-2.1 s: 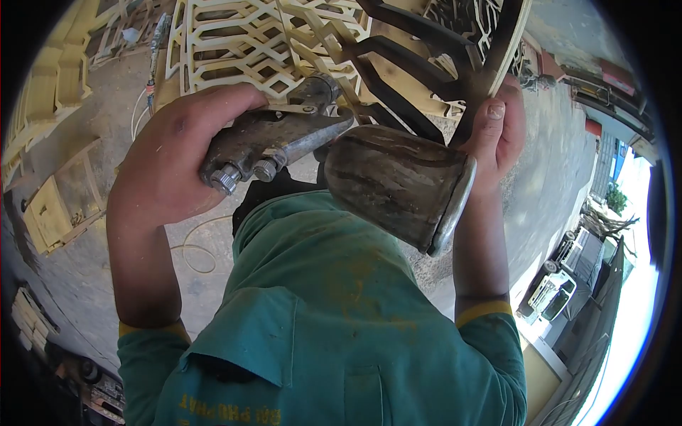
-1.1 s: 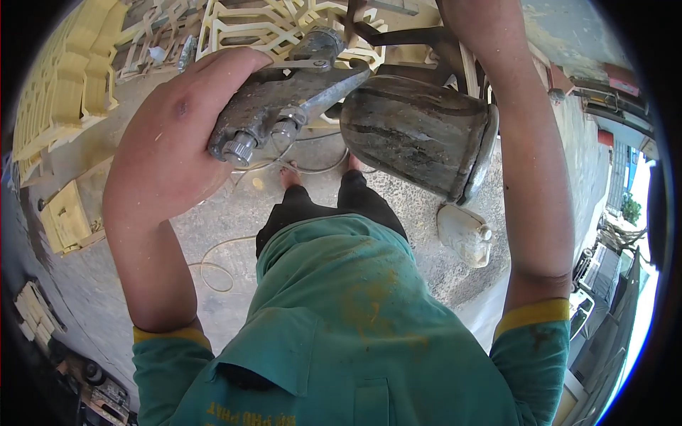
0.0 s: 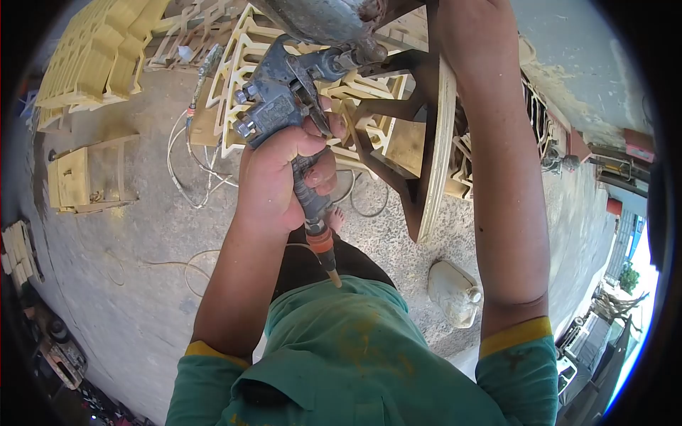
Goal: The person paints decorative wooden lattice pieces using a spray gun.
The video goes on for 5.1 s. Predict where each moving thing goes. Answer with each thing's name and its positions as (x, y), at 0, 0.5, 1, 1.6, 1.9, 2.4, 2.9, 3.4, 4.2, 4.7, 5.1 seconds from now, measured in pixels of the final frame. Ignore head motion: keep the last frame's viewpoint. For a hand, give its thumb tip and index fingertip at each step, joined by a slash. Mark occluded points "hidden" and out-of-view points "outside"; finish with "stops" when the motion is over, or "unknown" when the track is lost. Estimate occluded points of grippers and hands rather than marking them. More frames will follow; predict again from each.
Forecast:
metal spray gun with paint cup: (298, 85) (320, 127) (314, 147) (300, 183) (312, 198) (312, 213) (311, 217) (300, 214) (382, 219) (359, 198) (356, 224)
partly painted wooden lattice panel: (394, 106) (401, 126) (416, 108) (403, 125) (405, 115) (416, 123) (416, 124) (411, 135) (398, 96) (359, 55) (348, 61)
left hand: (308, 143)/(323, 104) (352, 157)/(355, 122) (355, 175)/(358, 136) (332, 229)/(340, 176) (344, 243)/(349, 205) (345, 254)/(351, 209) (343, 259)/(350, 212) (331, 258)/(344, 209) (321, 231)/(342, 185) (296, 205)/(319, 160) (282, 225)/(312, 178)
right hand: outside outside outside outside outside outside outside outside outside/(413, 5) outside/(392, 3) outside/(393, 1)

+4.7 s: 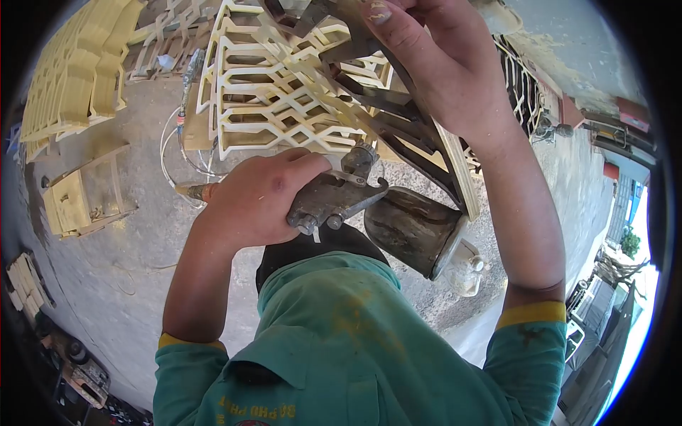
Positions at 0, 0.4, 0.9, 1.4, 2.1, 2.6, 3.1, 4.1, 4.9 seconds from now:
metal spray gun with paint cup: (362, 202) (362, 230) (326, 269) hidden hidden hidden hidden hidden hidden
partly painted wooden lattice panel: (357, 85) (344, 87) (330, 71) (327, 157) (413, 130) (447, 129) (477, 154) (494, 171) (474, 255)
left hand: (304, 214)/(321, 171) (294, 236)/(317, 190) (268, 279)/(278, 239) unknown
right hand: (371, 9)/(387, 24) (375, 18)/(386, 18) (380, 24)/(411, 22) (322, 75)/(351, 50) (613, 183)/(611, 167) outside outside outside outside

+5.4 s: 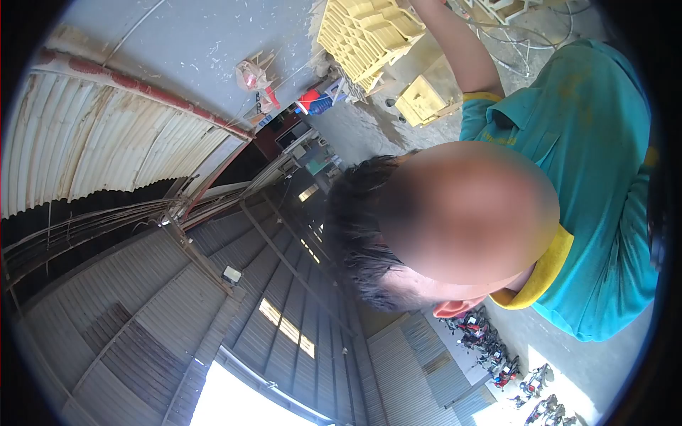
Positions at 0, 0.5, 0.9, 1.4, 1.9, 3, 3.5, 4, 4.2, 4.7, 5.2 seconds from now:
metal spray gun with paint cup: hidden outside outside outside hidden (408, 36) (563, 77) (602, 72) hidden hidden hidden
left hand: (466, 12)/(455, 14) outside outside outside outside (429, 40)/(420, 33) (570, 103)/(559, 88) (602, 98)/(593, 76) (628, 106)/(621, 76) unknown

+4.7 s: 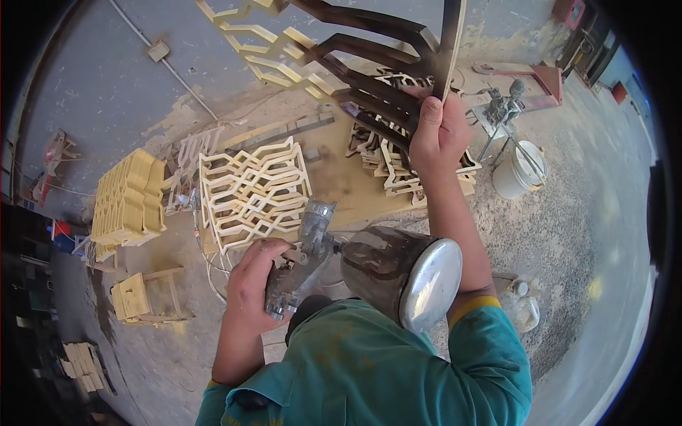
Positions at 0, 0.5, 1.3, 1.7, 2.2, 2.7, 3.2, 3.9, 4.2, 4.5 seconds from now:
metal spray gun with paint cup: (336, 264) (317, 229) (324, 241) (333, 246) (380, 283) (390, 272) (381, 253) (377, 245) (366, 235) (363, 238)
partly painted wooden lattice panel: (330, 53) (321, 81) (304, 144) (310, 138) (315, 130) (342, 132) (343, 124) (324, 126) (318, 128) (317, 126)
left hand: (293, 284)/(287, 247) (282, 259)/(274, 229) (281, 269)/(275, 235) (293, 277)/(284, 244) (350, 305)/(332, 261) (368, 304)/(345, 250) (356, 287)/(335, 236) (355, 279)/(331, 229) (334, 269)/(318, 224) (338, 274)/(314, 228)
right hand: (430, 93)/(414, 87) (426, 107)/(407, 100) (416, 81)/(401, 98) (423, 86)/(406, 99) (427, 91)/(415, 90) (410, 103)/(382, 100) (421, 90)/(403, 89) (426, 87)/(413, 88) (428, 89)/(416, 89) (427, 91)/(413, 95)

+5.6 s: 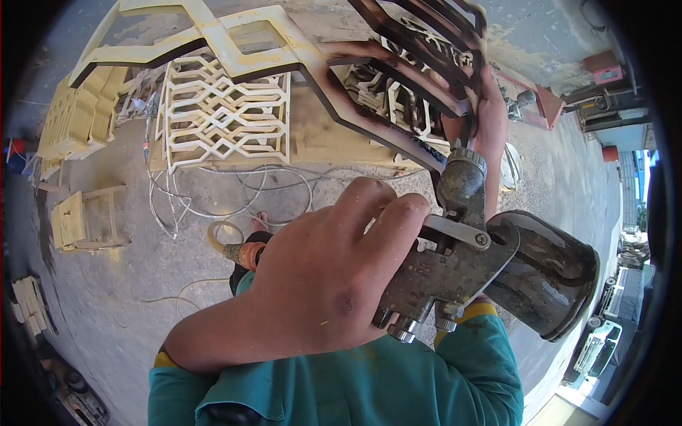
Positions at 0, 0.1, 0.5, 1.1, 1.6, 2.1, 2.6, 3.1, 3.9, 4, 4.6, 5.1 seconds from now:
metal spray gun with paint cup: (474, 256) (474, 259) (448, 242) (381, 122) (399, 132) (389, 141) (338, 95) (332, 91) (321, 162) (315, 170) (331, 187) (346, 173)
partly painted wooden lattice panel: (320, 53) (323, 57) (323, 42) (311, 30) (319, 33) (317, 31) (308, 22) (304, 28) (322, 53) (324, 54) (334, 58) (334, 56)
left hand: (410, 291)/(413, 205) (408, 294)/(413, 208) (377, 272)/(371, 185) (305, 183)/(290, 118) (329, 193)/(312, 123) (320, 194)/(303, 127) (289, 170)/(264, 103) (282, 169)/(255, 98) (253, 237)/(226, 148) (253, 247)/(225, 158) (266, 267)/(234, 169) (284, 245)/(258, 168)
right hand: (485, 68)/(463, 62) (487, 71)/(465, 64) (515, 87)/(489, 84) (517, 84)/(494, 76) (506, 91)/(488, 77) (494, 95)/(482, 81) (491, 104)/(475, 89) (490, 107)/(474, 96) (479, 131)/(461, 130) (481, 134)/(462, 134) (474, 147)/(453, 145) (473, 144)/(454, 138)

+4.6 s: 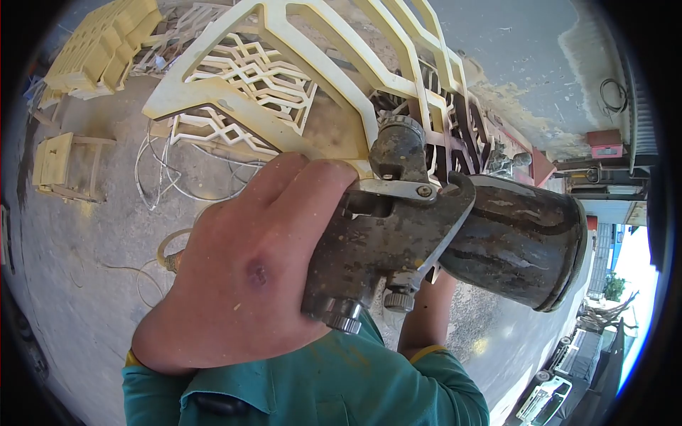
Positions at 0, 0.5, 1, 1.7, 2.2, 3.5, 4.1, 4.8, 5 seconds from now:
metal spray gun with paint cup: (432, 224) (425, 211) (432, 219) (426, 170) (442, 182) (414, 149) (400, 119) (391, 108) (393, 114)
partly painted wooden lattice panel: (378, 85) (378, 83) (382, 90) (380, 75) (383, 76) (380, 66) (382, 63) stops
left hand: (344, 276)/(344, 181) (347, 257)/(348, 183) (351, 256)/(354, 190) (356, 219)/(354, 151) (369, 230)/(368, 159) (333, 203)/(330, 129) (319, 195)/(317, 104) (297, 196)/(294, 99) (303, 188)/(296, 105)

